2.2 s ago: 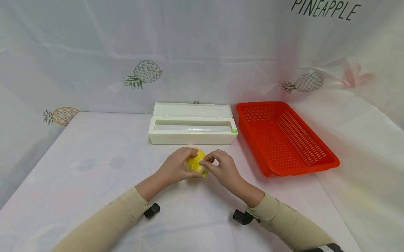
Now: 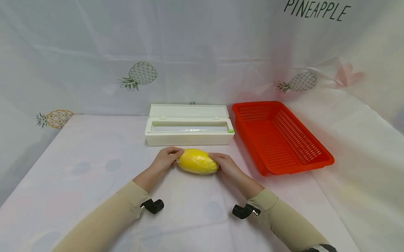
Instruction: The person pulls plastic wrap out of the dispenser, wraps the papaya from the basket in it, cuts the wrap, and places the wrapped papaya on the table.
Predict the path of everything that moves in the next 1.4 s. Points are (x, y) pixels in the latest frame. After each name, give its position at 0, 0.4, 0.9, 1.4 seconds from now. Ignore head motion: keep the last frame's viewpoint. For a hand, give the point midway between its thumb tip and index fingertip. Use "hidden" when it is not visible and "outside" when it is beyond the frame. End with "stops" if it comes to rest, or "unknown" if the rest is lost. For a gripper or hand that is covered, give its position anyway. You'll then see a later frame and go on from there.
yellow papaya in plastic wrap: (197, 162) (197, 166) (195, 168) (190, 156)
left hand: (183, 153) (182, 159) (180, 167) (176, 151)
right hand: (209, 157) (209, 163) (211, 166) (206, 153)

